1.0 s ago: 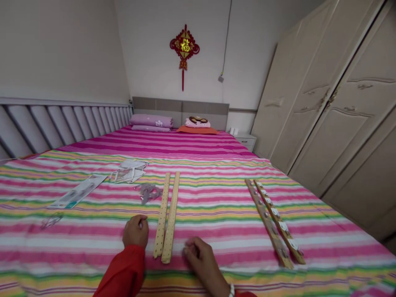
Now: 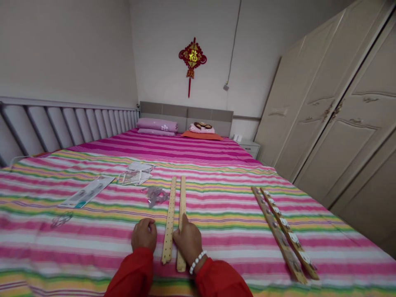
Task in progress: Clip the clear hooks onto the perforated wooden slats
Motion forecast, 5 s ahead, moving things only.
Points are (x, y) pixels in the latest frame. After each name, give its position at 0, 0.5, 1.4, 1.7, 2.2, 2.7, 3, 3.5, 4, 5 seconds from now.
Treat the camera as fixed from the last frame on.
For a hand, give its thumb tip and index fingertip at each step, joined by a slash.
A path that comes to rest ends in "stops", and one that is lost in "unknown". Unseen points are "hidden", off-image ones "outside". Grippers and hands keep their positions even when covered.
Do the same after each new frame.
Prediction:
perforated wooden slat: (182, 219) (194, 223) (198, 224) stops
clear adhesive hook: hidden hidden hidden hidden hidden (158, 201) (170, 217) (189, 237) (199, 249) (198, 262)
left hand: (150, 223)/(153, 222) (150, 223)/(153, 223) (153, 216)/(154, 213) (162, 202)/(160, 198) (160, 203)/(160, 203) (163, 201)/(161, 202) (168, 217)/(165, 213) (187, 243)/(186, 241) (199, 250)/(197, 254) (196, 259)/(192, 269)
right hand: (181, 230)/(183, 215) (194, 235)/(192, 221) (208, 227)/(206, 230) (208, 226)/(206, 232) (208, 227)/(206, 231) (208, 227)/(206, 233) (209, 227)/(207, 233) (207, 234)/(204, 235) (203, 241)/(200, 240) (200, 249)/(200, 253)

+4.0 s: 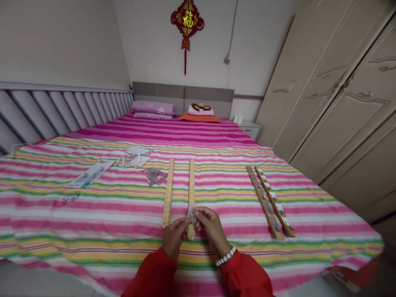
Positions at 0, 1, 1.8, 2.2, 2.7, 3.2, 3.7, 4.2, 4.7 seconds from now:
clear adhesive hook: (192, 217) (191, 227) (190, 226) (191, 227) (192, 229) stops
left hand: (192, 218)/(191, 221) (190, 225)/(187, 232) (190, 227)/(189, 228) (191, 229)/(191, 230) (194, 225)/(192, 232) (195, 219)/(189, 228) (193, 216)/(192, 228) (155, 187)/(153, 184) (149, 183)/(151, 181)
right hand: (195, 211)/(194, 210) (193, 217)/(194, 221) (193, 217)/(196, 221) (193, 228)/(195, 229) (195, 231)/(193, 234) (195, 234)/(193, 234) (193, 232)/(192, 234) (200, 226)/(198, 233) (202, 227)/(199, 235)

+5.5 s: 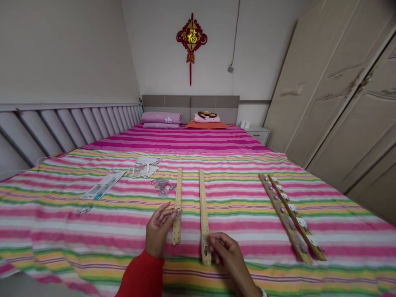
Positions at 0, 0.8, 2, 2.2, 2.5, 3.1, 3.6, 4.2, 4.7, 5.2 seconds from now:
clear adhesive hook: (174, 214) (197, 234) (205, 229) (205, 230) (203, 231) (205, 238) (206, 240) (205, 238) (204, 226) (205, 222)
clear adhesive hook: (174, 214) (190, 232) (162, 212) (162, 211) stops
left hand: (174, 213)/(168, 203) (190, 234)/(187, 223) (167, 210)/(167, 205) (166, 211)/(165, 205) (199, 239)/(201, 231) (202, 233)/(201, 231) (205, 236)/(206, 231) (203, 233)/(205, 235) (203, 226)/(203, 225) (205, 219)/(203, 219)
right hand: (211, 237)/(208, 240) (198, 239)/(195, 221) (206, 228)/(205, 222) (208, 228)/(207, 224) (207, 229)/(204, 226) (211, 229)/(209, 245) (210, 233)/(207, 239) (207, 233)/(207, 236) (211, 225)/(209, 227) (209, 220)/(210, 222)

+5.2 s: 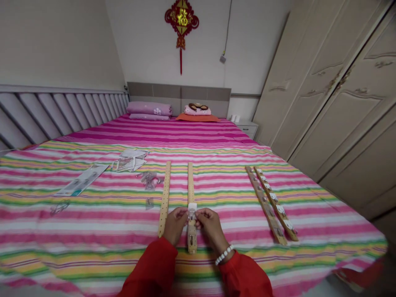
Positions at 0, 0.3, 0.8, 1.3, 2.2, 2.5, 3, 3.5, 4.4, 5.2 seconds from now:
clear adhesive hook: (150, 203) (150, 203) (150, 203) (150, 203) (150, 203) (150, 203) (148, 206) (146, 204) (187, 222) (193, 221)
left hand: (192, 211)/(190, 211) (191, 215)/(190, 215) (192, 215)/(189, 214) (191, 216)/(189, 209) (189, 219)/(194, 209) (190, 219)/(193, 210) (157, 204)/(155, 203) (150, 199)/(147, 206) (189, 214)/(190, 215) (192, 225)/(190, 218)
right hand: (195, 212)/(197, 214) (195, 214)/(195, 216) (195, 214)/(196, 216) (195, 215)/(197, 213) (193, 219)/(192, 208) (195, 220)/(193, 208) (197, 215)/(197, 210) (197, 214)/(197, 212) (195, 218)/(193, 214) (199, 212)/(198, 213)

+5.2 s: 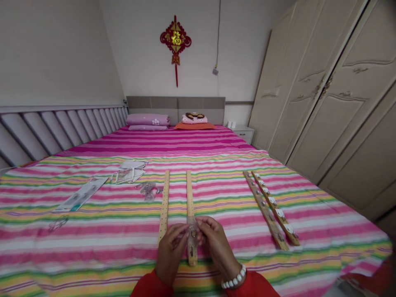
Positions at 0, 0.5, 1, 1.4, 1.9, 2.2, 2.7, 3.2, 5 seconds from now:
clear adhesive hook: (192, 229) (191, 226) (192, 212) (190, 208) (191, 209) (191, 209) (191, 211) (191, 211) (191, 216)
left hand: (192, 235)/(189, 227) (191, 227)/(191, 226) (192, 211)/(190, 211) (191, 207)/(188, 207) (189, 209)/(188, 209) (189, 209)/(188, 208) (189, 209)/(189, 204) (189, 211)/(193, 205) (154, 199)/(145, 197)
right hand: (198, 220)/(197, 221) (196, 221)/(194, 223) (195, 208)/(196, 207) (193, 206)/(194, 204) (194, 209)/(193, 206) (193, 210)/(194, 207) (194, 210)/(194, 203) (193, 211)/(188, 203) (195, 212)/(193, 212)

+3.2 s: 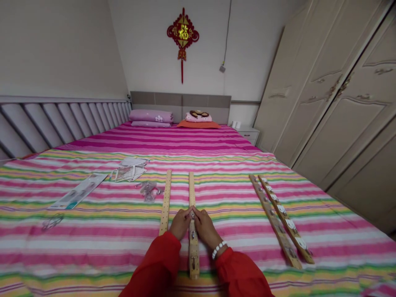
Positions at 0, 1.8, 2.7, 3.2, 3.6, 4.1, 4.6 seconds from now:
clear adhesive hook: hidden (147, 201) (149, 211) (175, 240) (185, 254) (193, 223) (193, 205)
left hand: (190, 216)/(195, 209) (154, 201)/(145, 198) (152, 215)/(151, 204) (170, 244)/(180, 229) (184, 243)/(191, 254) (193, 226)/(193, 229) (193, 205)/(190, 206)
right hand: (195, 215)/(190, 206) (198, 218)/(195, 217) (198, 218)/(197, 217) (205, 219)/(202, 218) (190, 248)/(186, 245) (196, 221)/(196, 222) (195, 204)/(197, 204)

